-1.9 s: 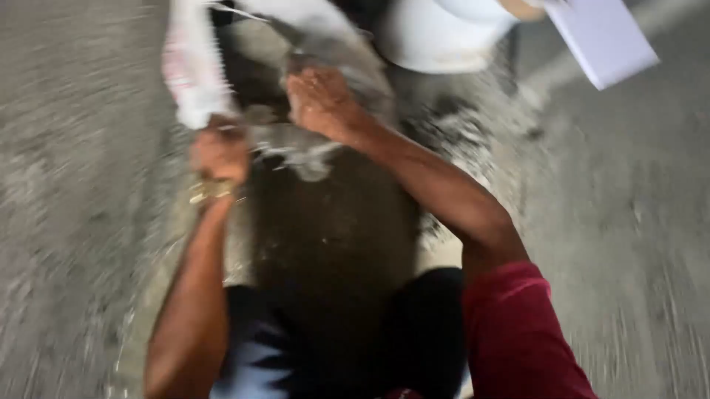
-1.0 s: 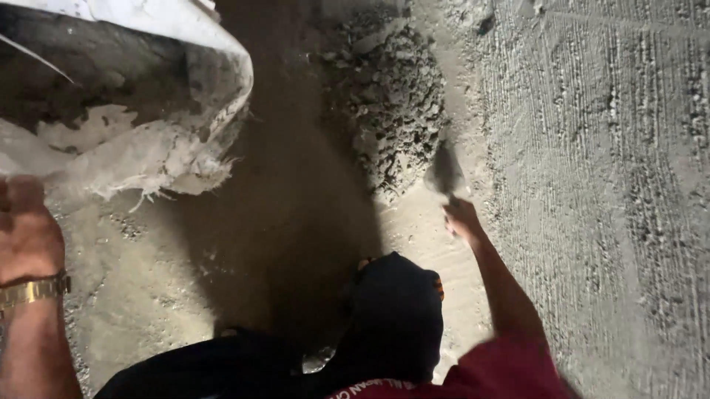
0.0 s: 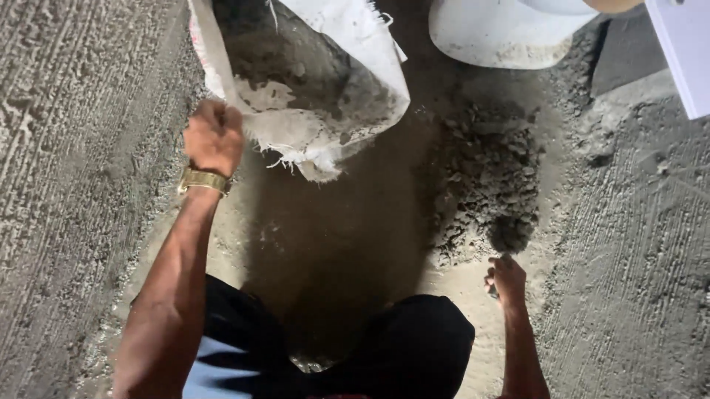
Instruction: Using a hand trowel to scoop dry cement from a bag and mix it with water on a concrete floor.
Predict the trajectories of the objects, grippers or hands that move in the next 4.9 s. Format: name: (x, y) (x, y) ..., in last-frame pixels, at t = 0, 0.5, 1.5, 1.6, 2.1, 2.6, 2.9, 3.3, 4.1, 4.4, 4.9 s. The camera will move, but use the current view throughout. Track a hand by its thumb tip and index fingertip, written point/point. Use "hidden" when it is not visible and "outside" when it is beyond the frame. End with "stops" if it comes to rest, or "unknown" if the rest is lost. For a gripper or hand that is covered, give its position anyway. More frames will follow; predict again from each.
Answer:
metal hand trowel: (507, 244) (502, 252) (340, 97) (302, 74) (336, 101) (462, 299) (444, 289) (447, 221) (465, 221) (467, 213) (284, 82)
white woven cement sack: (297, 73) (290, 76) (287, 53) (290, 46) (279, 50) (298, 88) (311, 87) (310, 72) (290, 69) (289, 81) (281, 50)
left hand: (231, 110)/(229, 111) (220, 124)/(219, 118) (235, 103)/(235, 104) (234, 102)/(231, 101) (231, 110)/(228, 111) (220, 112)/(217, 129) (230, 109)/(235, 147) (236, 111)/(241, 131) (231, 117)/(232, 115) (238, 112)/(239, 113) (238, 106)/(238, 105)
right hand: (495, 258)/(492, 258) (488, 280)/(483, 277) (400, 132)/(412, 160) (327, 98)/(342, 121) (358, 165)/(366, 137) (455, 330)/(458, 339) (441, 334)/(435, 334) (430, 237)/(426, 246) (456, 249)/(460, 253) (470, 252)/(472, 251) (318, 122)/(330, 134)

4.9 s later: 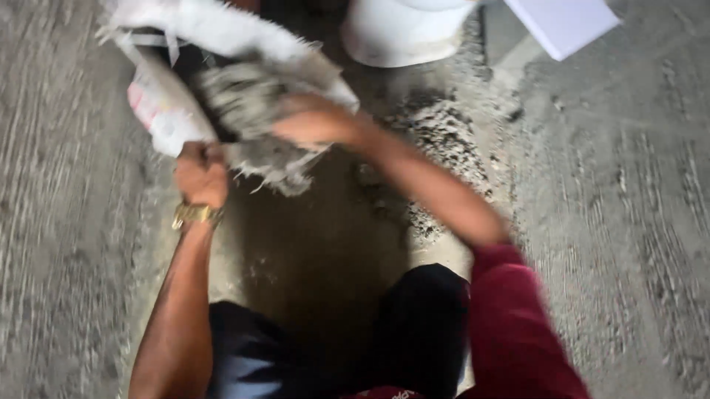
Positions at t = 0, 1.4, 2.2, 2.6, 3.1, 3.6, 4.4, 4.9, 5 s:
metal hand trowel: (253, 104) (470, 189) (467, 186) (475, 197) (459, 181) (462, 178) (333, 133) (242, 36) (304, 71)
white woven cement sack: (233, 86) (246, 94) (255, 89) (256, 101) (247, 88) (249, 100) (229, 94) (233, 83) (237, 86)
left hand: (207, 145)/(205, 145) (206, 145)/(212, 165) (213, 130)/(222, 149) (209, 130)/(214, 154) (208, 134)/(215, 144) (209, 133)/(206, 140) (221, 133)/(220, 138) (189, 134)/(192, 134) (189, 137)/(194, 139)
right hand: (291, 130)/(302, 138) (461, 213)/(465, 214) (458, 206)/(460, 206) (471, 221)/(474, 222) (450, 191)/(448, 198) (461, 208)/(462, 209) (378, 170)/(384, 171) (277, 56)/(282, 57) (318, 81)/(312, 71)

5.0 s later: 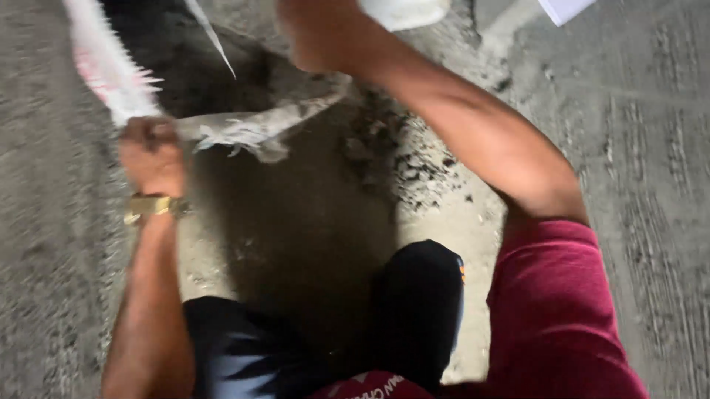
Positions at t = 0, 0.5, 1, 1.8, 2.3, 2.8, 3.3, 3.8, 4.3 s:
metal hand trowel: (290, 48) (498, 165) (486, 150) (483, 135) (493, 134) (452, 149) (455, 233) (428, 154) (459, 146)
white woven cement sack: (211, 64) (233, 84) (211, 92) (225, 66) (220, 56) (214, 68) (236, 91) (244, 68) (231, 75)
left hand: (159, 125)/(165, 126) (156, 145)/(160, 151) (120, 153)/(123, 165) (155, 124)/(166, 141) (169, 116)/(169, 127) (161, 128)/(170, 139) (153, 146)/(158, 156) (176, 124)/(191, 148) (167, 116)/(169, 129)
right hand: (308, 63)/(300, 50) (499, 200)/(505, 203) (485, 178)/(487, 181) (478, 168)/(482, 155) (487, 170)/(491, 161) (449, 187)/(452, 170) (443, 258)/(447, 263) (422, 167)/(423, 175) (456, 181)/(458, 179)

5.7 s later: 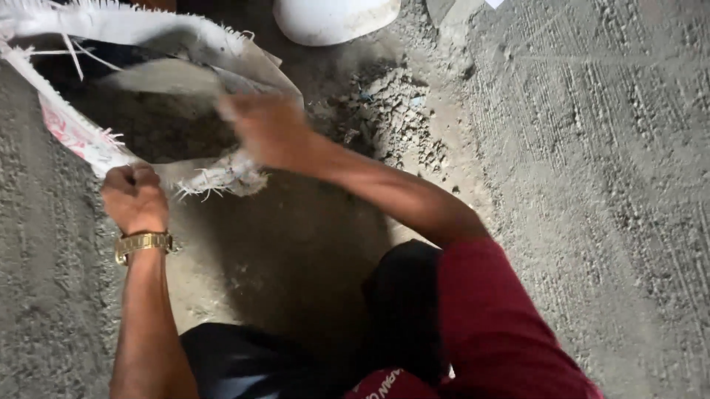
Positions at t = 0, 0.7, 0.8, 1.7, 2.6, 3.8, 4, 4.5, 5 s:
metal hand trowel: (183, 85) (361, 229) (360, 230) (380, 145) (363, 117) (349, 188) (330, 198) (350, 121) (360, 127)
white woven cement sack: (161, 105) (194, 117) (192, 114) (175, 102) (180, 121) (193, 130) (189, 116) (169, 99) (171, 101)
left hand: (140, 167)/(148, 174) (143, 162)/(156, 181) (139, 163)/(153, 183) (137, 163)/(142, 174) (150, 162)/(151, 162) (141, 163)/(147, 174) (139, 162)/(141, 174) (127, 162)/(132, 185) (135, 166)/(134, 175)
right hand: (251, 123)/(220, 92) (400, 243)/(400, 242) (382, 244)/(389, 232) (383, 162)/(385, 168) (387, 148)/(416, 145) (379, 211)/(382, 212) (350, 211)/(357, 211) (356, 138)/(360, 150) (366, 144)/(369, 148)

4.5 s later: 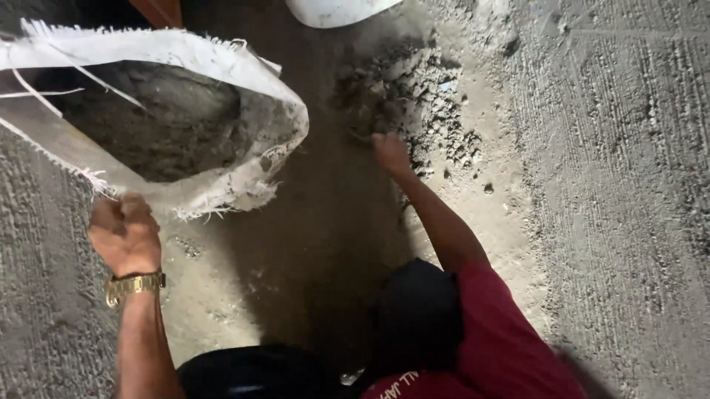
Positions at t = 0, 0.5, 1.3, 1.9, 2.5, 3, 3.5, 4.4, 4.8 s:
metal hand trowel: (368, 120) (378, 128) (359, 133) (124, 127) (271, 132) (433, 248) (421, 142) (437, 117) (340, 121)
white woven cement sack: (164, 120) (167, 120) (163, 144) (141, 123) (149, 130) (190, 142) (185, 128) (176, 136) (169, 144)
left hand: (125, 192)/(134, 214) (135, 194)/(136, 202) (143, 195)/(144, 193) (137, 192)/(148, 198) (136, 197)/(146, 206) (136, 196)/(143, 209) (136, 195)/(156, 209) (146, 189)/(145, 193) (146, 190)/(150, 190)
right hand: (374, 139)/(380, 151) (385, 148)/(388, 151) (384, 175)/(408, 170) (145, 125)/(187, 102) (328, 178)/(340, 157) (468, 270)/(473, 268) (429, 156)/(439, 154) (455, 142)/(469, 145) (366, 151)/(393, 150)

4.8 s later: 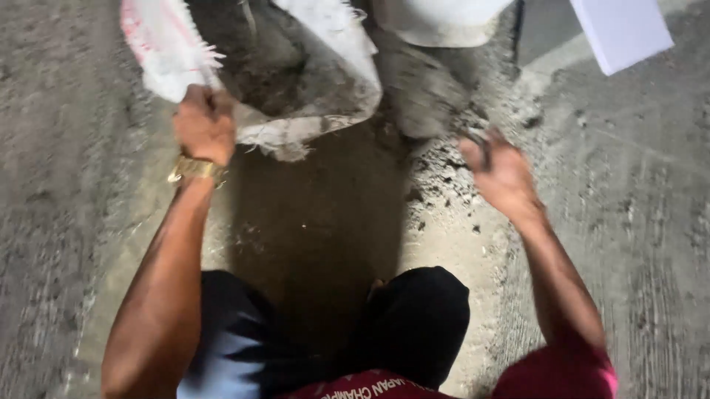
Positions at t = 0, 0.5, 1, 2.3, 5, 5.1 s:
metal hand trowel: (433, 104) (287, 55) (454, 200) (470, 160) hidden outside
white woven cement sack: (255, 64) (251, 37) (276, 76) (265, 58) (379, 23) (290, 18)
left hand: (215, 95)/(215, 98) (208, 92)/(201, 100) (213, 98)/(216, 113) (205, 93)/(207, 104) (334, 37)/(336, 37) (249, 24)/(248, 18)
right hand: (449, 136)/(463, 147) (313, 94)/(311, 93) (455, 239)/(455, 243) (466, 175)/(463, 180) (473, 29)/outside (395, 5)/outside

